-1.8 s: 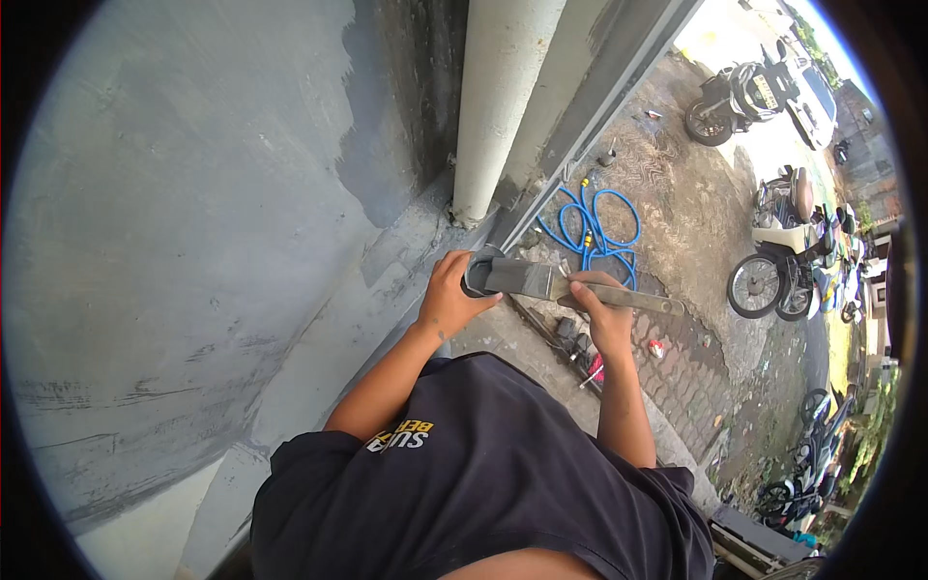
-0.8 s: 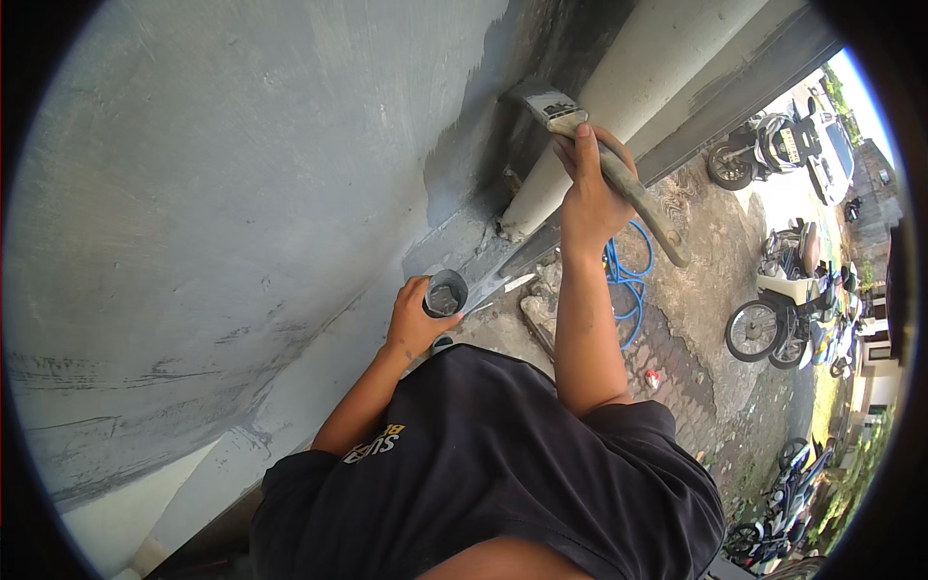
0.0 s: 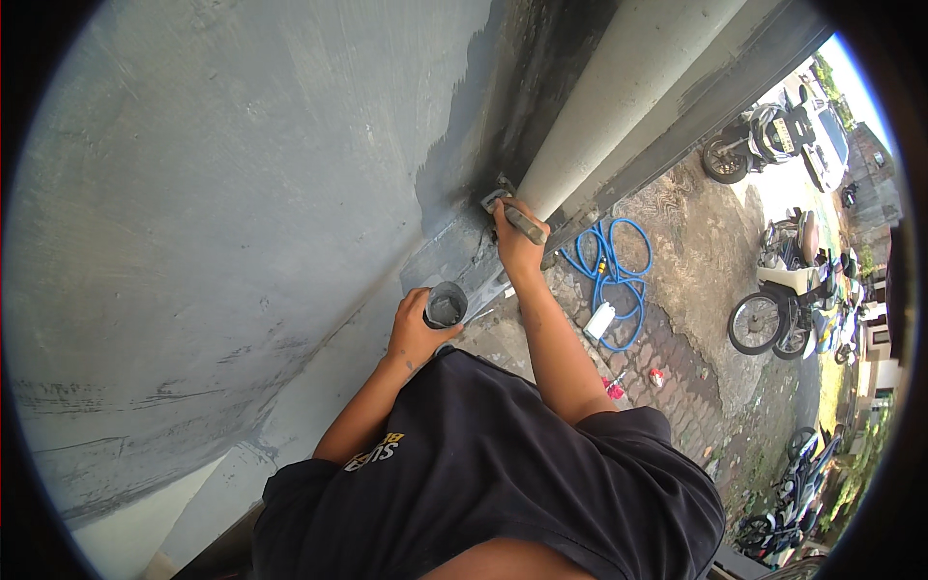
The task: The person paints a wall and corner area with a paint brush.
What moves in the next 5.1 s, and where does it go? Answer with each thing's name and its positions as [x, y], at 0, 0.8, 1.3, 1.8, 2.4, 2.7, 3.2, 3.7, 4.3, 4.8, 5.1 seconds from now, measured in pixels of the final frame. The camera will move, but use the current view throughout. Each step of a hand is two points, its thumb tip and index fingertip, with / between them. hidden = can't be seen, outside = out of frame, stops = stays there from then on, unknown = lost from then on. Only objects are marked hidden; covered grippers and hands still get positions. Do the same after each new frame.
wooden-handled paint brush: [510, 213] [557, 153] [494, 194] [513, 58] [501, 164] [553, 24] [552, 36] [549, 36] outside [635, 253] [712, 110]
small dark paint cup: [445, 306] [453, 305] [460, 306] [472, 304] [473, 311] [478, 309] [479, 307] [481, 307] [482, 311] [480, 319] [495, 322]
left hand: [457, 325]/[434, 293] [465, 324]/[444, 289] [470, 326]/[451, 292] [481, 326]/[461, 288] [482, 334]/[462, 294] [485, 332]/[468, 292] [488, 331]/[467, 289] [487, 328]/[472, 292] [488, 332]/[476, 296] [486, 341]/[474, 304] [500, 344]/[490, 307]
right hand: [499, 203]/[504, 201] [552, 139]/[558, 138] [504, 196]/[495, 176] [541, 57]/[537, 57] [520, 155]/[522, 150] [582, 34]/[565, 23] [575, 6]/[588, 5] [584, 13]/[589, 10] outside [640, 268]/[624, 237] [698, 115]/[695, 106]

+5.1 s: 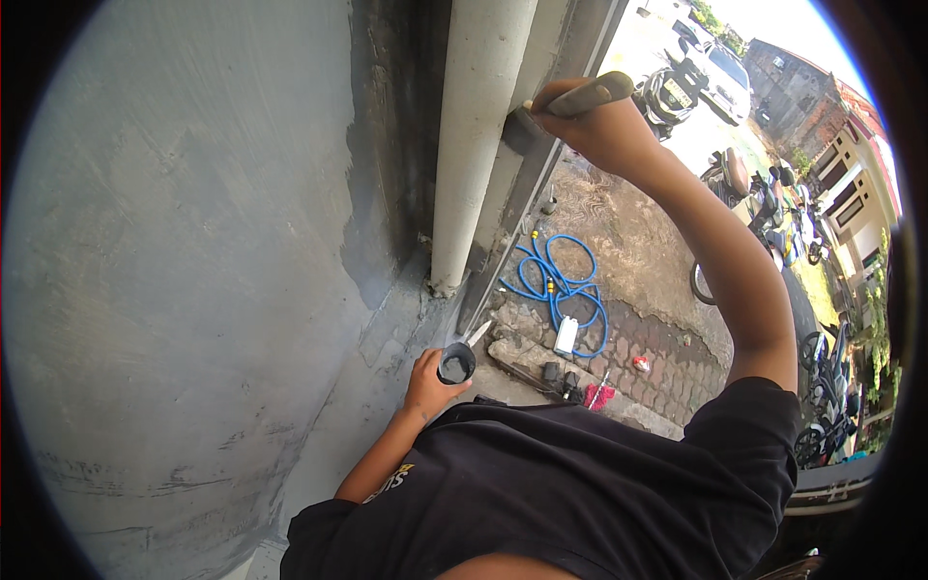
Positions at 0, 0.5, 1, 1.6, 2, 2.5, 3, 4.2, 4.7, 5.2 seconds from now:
wooden-handled paint brush: [554, 107] [539, 148] [502, 211] [584, 305] [555, 355] [591, 343] [634, 387] [623, 415] [629, 400] [650, 418]
small dark paint cup: [455, 364] [457, 375] [461, 384] [466, 353] [511, 358] [529, 356] [579, 382] [572, 380] [579, 375] [611, 401]
left hand: [467, 382]/[447, 352] [470, 391]/[445, 364] [476, 399]/[445, 374] [484, 368]/[450, 341] [517, 376]/[507, 343] [537, 372]/[528, 340] [572, 399]/[584, 371] [559, 396]/[578, 371] [567, 394]/[586, 369] [595, 415]/[617, 395]
right hand: [542, 118]/[539, 111] [541, 167]/[553, 157] [510, 222]/[495, 212] [574, 316]/[572, 307] [548, 364]/[544, 360] [586, 345]/[587, 340] [626, 389]/[626, 388] [617, 404]/[617, 407] [614, 391]/[623, 393] [640, 410]/[645, 413]

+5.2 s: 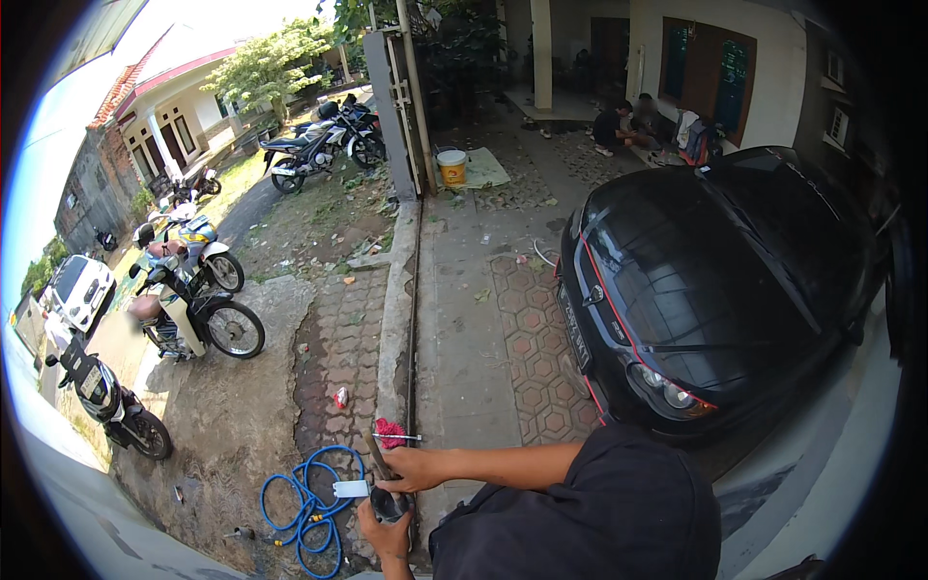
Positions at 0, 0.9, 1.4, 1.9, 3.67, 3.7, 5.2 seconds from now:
wooden-handled paint brush: [383, 470] [440, 423] [418, 380] [423, 372] [385, 432] [383, 433] [407, 439]
small dark paint cup: [389, 503] [416, 456] [400, 430] [402, 440] [368, 476] [366, 478] [374, 472]
left hand: [410, 511]/[379, 500] [432, 468]/[403, 448] [419, 438]/[388, 418] [420, 444]/[386, 429] [388, 478]/[353, 472] [386, 481]/[350, 475] [395, 478]/[360, 466]
right hand: [382, 492]/[382, 474] [427, 449]/[431, 443] [404, 395]/[402, 391] [410, 380]/[411, 374] [383, 447]/[380, 443] [380, 449]/[377, 444] [408, 462]/[403, 450]

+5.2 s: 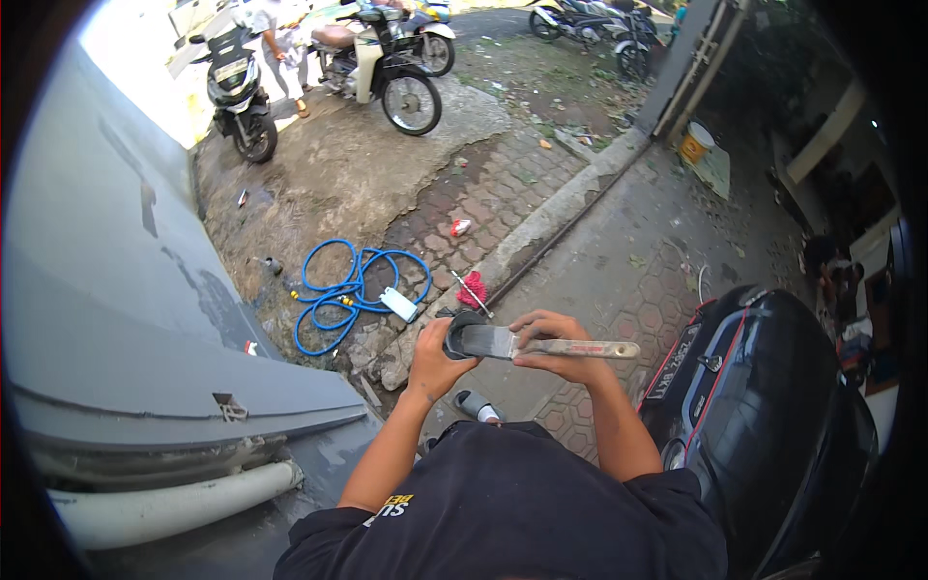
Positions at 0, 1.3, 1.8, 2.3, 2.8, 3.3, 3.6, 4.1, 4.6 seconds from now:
wooden-handled paint brush: [536, 345] [245, 452] [242, 470] [266, 451] [233, 505] [295, 488] [347, 425] [464, 359] [496, 349]
small dark paint cup: [464, 336] [319, 481] [328, 485] [335, 483] [328, 477] [336, 440] [341, 417] [425, 346] [446, 330]
left hand: [477, 358]/[457, 322] [337, 479]/[306, 484] [345, 482]/[316, 492] [354, 482]/[322, 486] [346, 478]/[315, 482] [352, 459]/[318, 456] [365, 423]/[331, 402] [448, 365]/[428, 332] [466, 347]/[450, 315]
right hand: [516, 366]/[523, 351] [253, 468]/[242, 458] [246, 468]/[225, 474] [274, 452]/[261, 453] [214, 492]/[197, 505] [287, 483]/[269, 485] [345, 423]/[328, 419] [456, 365]/[451, 345] [482, 348]/[482, 328]

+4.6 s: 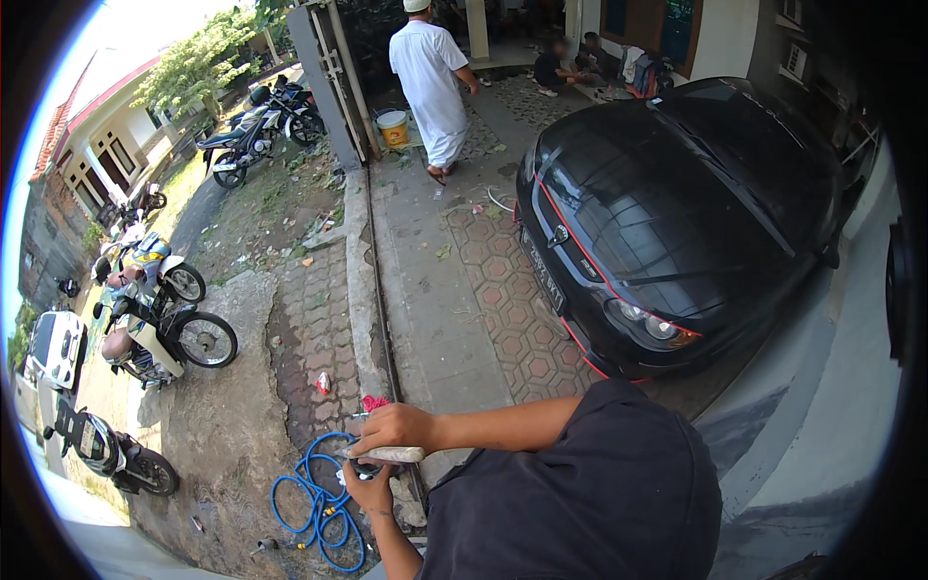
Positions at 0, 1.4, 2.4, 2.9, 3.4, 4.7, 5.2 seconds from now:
wooden-handled paint brush: [380, 454] [391, 432] [398, 435] [400, 429] [403, 428] [369, 511] [361, 573]
small dark paint cup: [365, 467] [368, 439] [376, 443] [376, 438] [379, 439] [373, 518] [384, 578]
left hand: [388, 461]/[356, 456] [390, 443]/[365, 435] [403, 444]/[374, 440] [400, 441]/[374, 435] [402, 444]/[375, 436] [394, 512]/[361, 520] [396, 565]/outside
right hand: [373, 463]/[356, 454] [388, 447]/[376, 436] [399, 448]/[388, 440] [398, 444]/[386, 433] [400, 443]/[389, 435] [379, 522]/[365, 521] outside

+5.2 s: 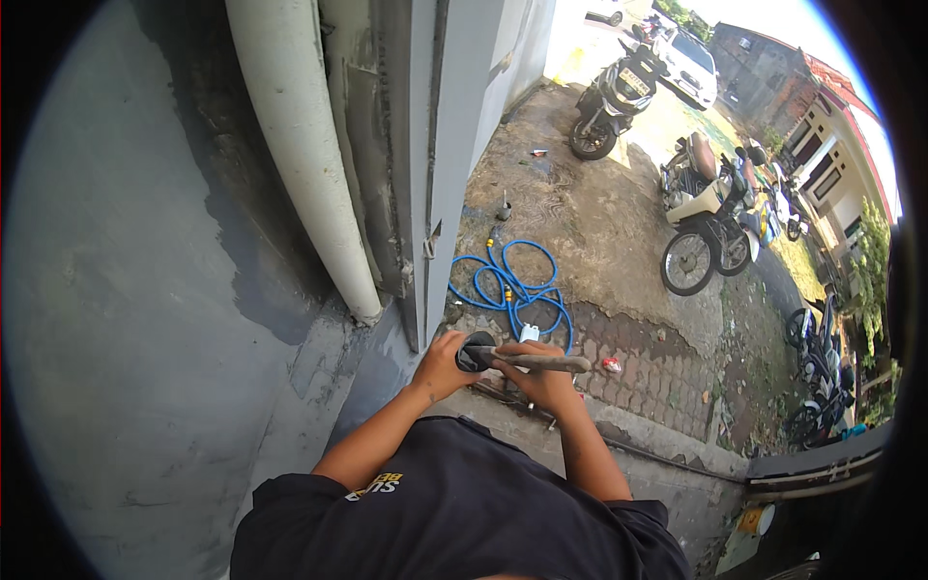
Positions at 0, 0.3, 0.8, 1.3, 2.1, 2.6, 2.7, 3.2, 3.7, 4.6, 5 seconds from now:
wooden-handled paint brush: [516, 360] [471, 315] [405, 48] outside outside [369, 161] [362, 198] [348, 70] outside outside [416, 35]
small dark paint cup: [476, 352] [429, 350] [402, 341] [401, 337] [411, 341] [414, 339] [415, 338] [424, 334] [420, 335] [421, 343] [420, 348]
left hand: [483, 374]/[471, 338] [443, 370]/[420, 335] [418, 360]/[390, 330] [416, 354]/[390, 325] [425, 359]/[402, 329] [428, 359]/[404, 326] [429, 357]/[405, 324] [437, 354]/[412, 321] [434, 356]/[410, 323] [434, 364]/[409, 332] [436, 368]/[408, 334]
right hand: [495, 365]/[499, 351] [451, 329]/[453, 316] [381, 74]/[431, 64] outside outside [372, 139]/[382, 127] [363, 167]/[365, 157] unknown

